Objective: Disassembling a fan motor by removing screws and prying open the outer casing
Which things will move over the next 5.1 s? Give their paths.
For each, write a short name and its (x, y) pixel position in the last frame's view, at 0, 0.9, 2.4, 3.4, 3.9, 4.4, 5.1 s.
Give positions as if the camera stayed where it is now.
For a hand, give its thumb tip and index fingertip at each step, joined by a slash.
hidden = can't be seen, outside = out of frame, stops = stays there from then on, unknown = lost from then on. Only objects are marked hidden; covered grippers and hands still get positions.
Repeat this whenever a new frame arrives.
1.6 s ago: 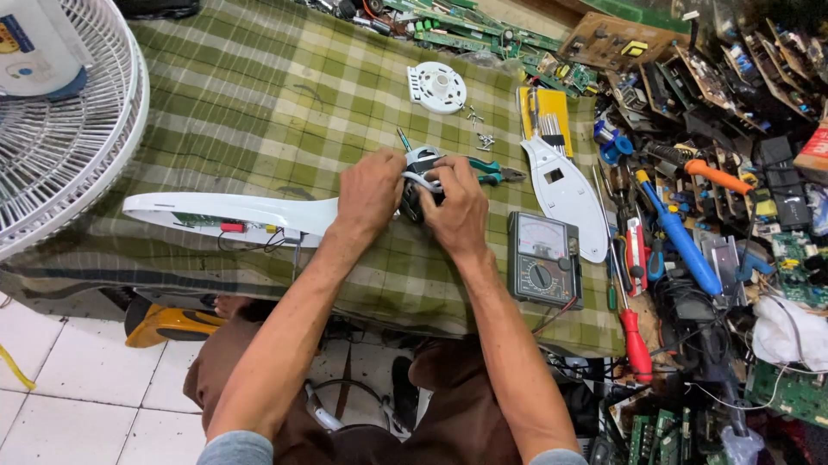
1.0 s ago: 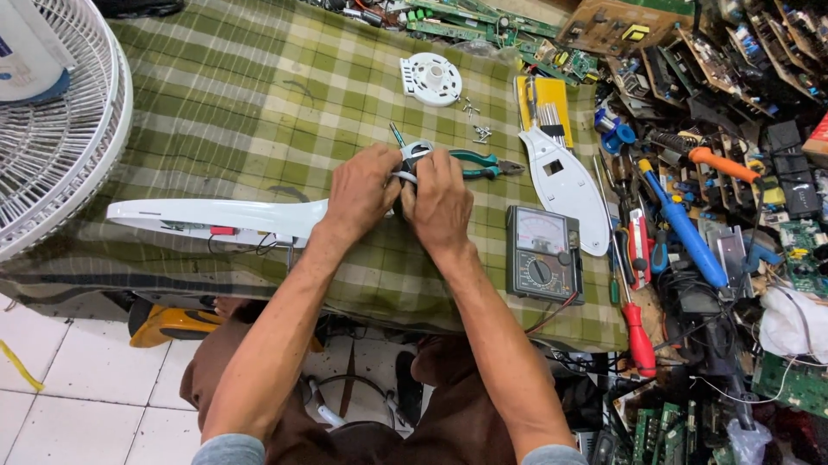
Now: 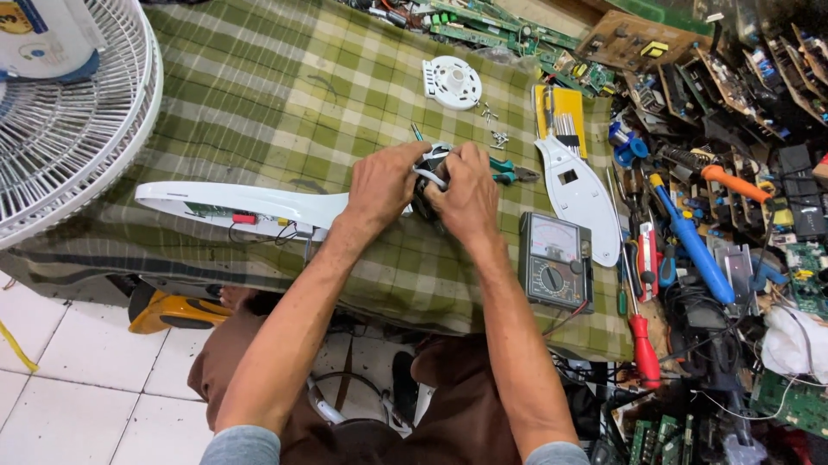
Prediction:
metal fan motor: (433, 172) (437, 166) (435, 166) (444, 170) (444, 175) (445, 181) (448, 198)
long white plastic fan neck: (248, 209) (266, 210) (260, 208) (272, 205) (265, 203) (268, 206) (283, 223)
left hand: (412, 174)/(427, 155) (432, 208)/(435, 176) (427, 207)/(426, 173) (431, 225)/(427, 197) (414, 201)/(422, 188) (408, 223)/(413, 175) (476, 182)/(435, 163)
right hand: (432, 187)/(446, 182) (436, 189)/(444, 180) (427, 210)/(435, 186) (435, 214)/(439, 212) (499, 133)/(503, 118) (432, 216)/(471, 170) (464, 212)/(480, 190)

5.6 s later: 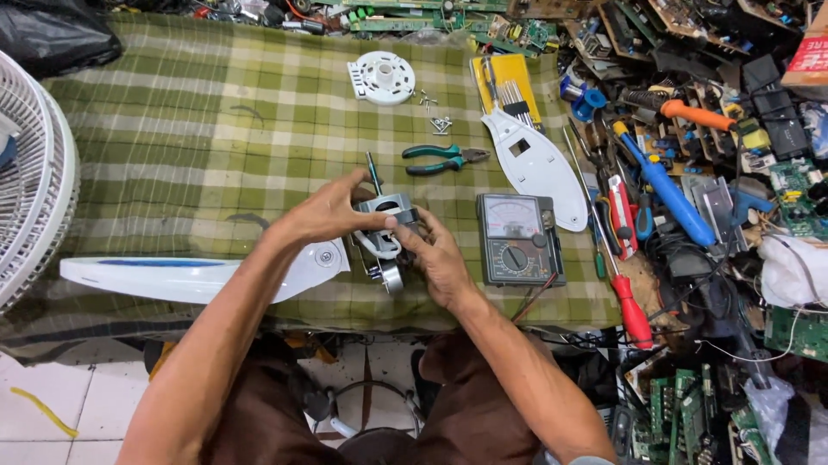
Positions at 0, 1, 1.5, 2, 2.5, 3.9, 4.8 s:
left hand: (392, 224)/(375, 185) (390, 212)/(379, 190) (401, 213)/(378, 207) (384, 193)/(367, 210) (370, 227)/(367, 197) (406, 294)/(399, 239) (391, 282)/(382, 229)
right hand: (395, 225)/(402, 204) (392, 218)/(390, 207) (399, 224)/(400, 213) (401, 218)/(397, 212) (410, 222)/(407, 213) (409, 260)/(404, 263) (397, 273)/(398, 253)

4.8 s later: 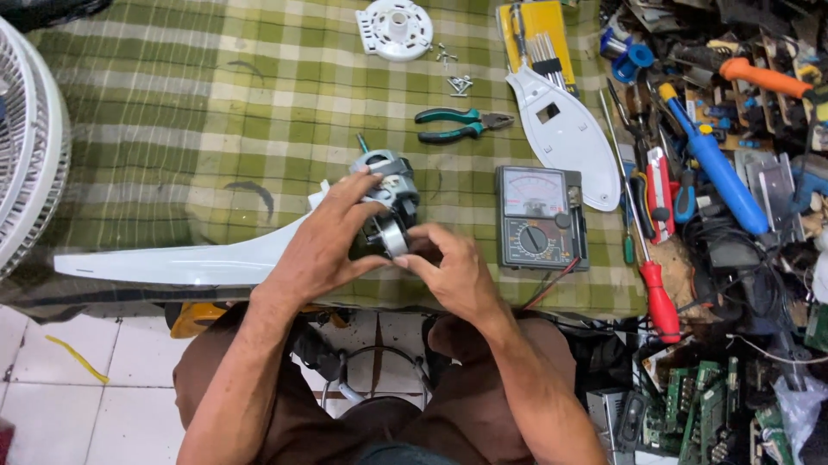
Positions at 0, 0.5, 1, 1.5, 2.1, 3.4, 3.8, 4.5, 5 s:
long white plastic fan neck: (201, 265) (191, 266) (190, 265) (193, 263) (189, 263) (192, 265) (197, 265) (196, 268) (185, 272)
left hand: (394, 264)/(384, 207) (362, 256)/(351, 181) (361, 253)/(351, 180) (362, 252)/(352, 179) (370, 251)/(364, 184) (370, 232)/(371, 225) (368, 225)/(370, 218) (363, 203)/(364, 196) (370, 223)/(366, 207)
right hand: (400, 255)/(403, 233) (395, 266)/(404, 251) (398, 260)/(412, 255) (397, 257)/(415, 255) (410, 244)/(424, 233) (415, 204)/(415, 184) (414, 202)/(413, 184) (397, 211)/(411, 185) (550, 235)/(579, 214)

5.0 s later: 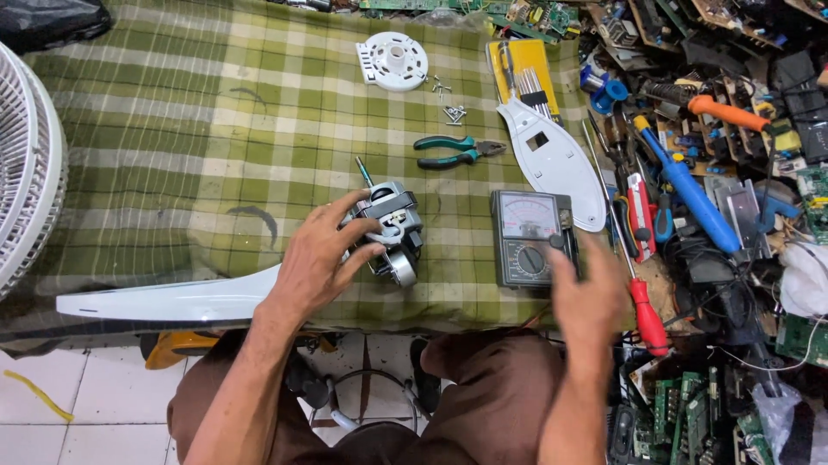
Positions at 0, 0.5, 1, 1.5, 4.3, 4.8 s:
long white plastic fan neck: (203, 298) (201, 305) (196, 307) (202, 309) (197, 316) (199, 317)
long red-handled screwdriver: (637, 283) (640, 292) (642, 341) (506, 404) hidden hidden
left hand: (384, 247)/(379, 231) (380, 235)/(370, 222) (375, 227)/(372, 214) (386, 236)/(387, 225) (385, 235)/(380, 228) (387, 235)/(380, 229)
right hand: (550, 256)/(575, 237) (624, 320)/(648, 306) (641, 376)/(656, 354) outside/(578, 445) unknown

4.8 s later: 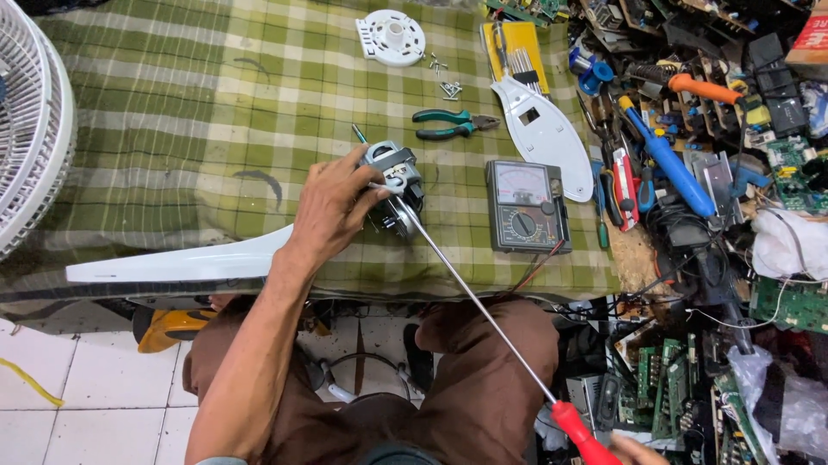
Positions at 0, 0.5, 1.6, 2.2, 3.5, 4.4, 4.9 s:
metal fan motor: (393, 180) (392, 177) (388, 162) stops
long white plastic fan neck: (210, 262) (210, 259) (214, 245) (212, 244) (206, 244) stops
long red-handled screwdriver: hidden (519, 346) hidden hidden (533, 306) stops
left hand: (387, 191)/(380, 186) (387, 190)/(377, 184) (371, 171)/(375, 166) (377, 167)/(372, 164) stops

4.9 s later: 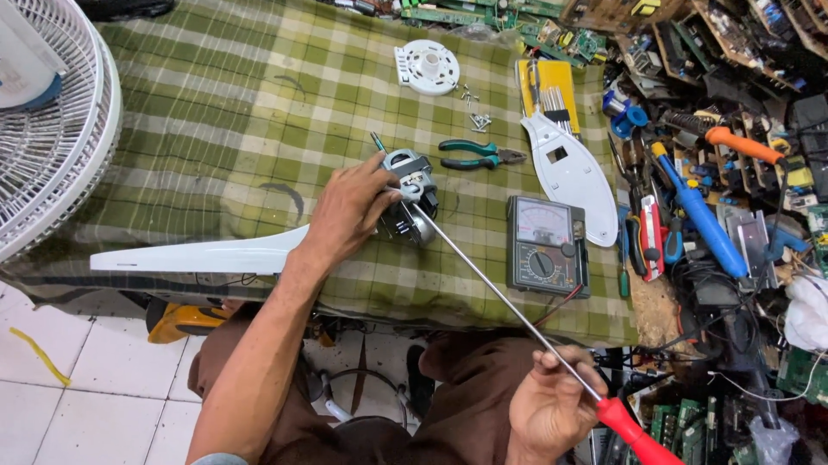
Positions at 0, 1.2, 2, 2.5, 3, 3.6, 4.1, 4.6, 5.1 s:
long red-handled screwdriver: (552, 351) (568, 352) (587, 354) (604, 348) (619, 253) stops
right hand: (565, 379)/(581, 372) (576, 375)/(598, 364) (598, 370)/(614, 368) (595, 342)/(601, 340) (624, 247)/(612, 236) (416, 215)/(414, 213) (412, 212)/(415, 209) (412, 212)/(417, 210) (440, 216)/(444, 200)

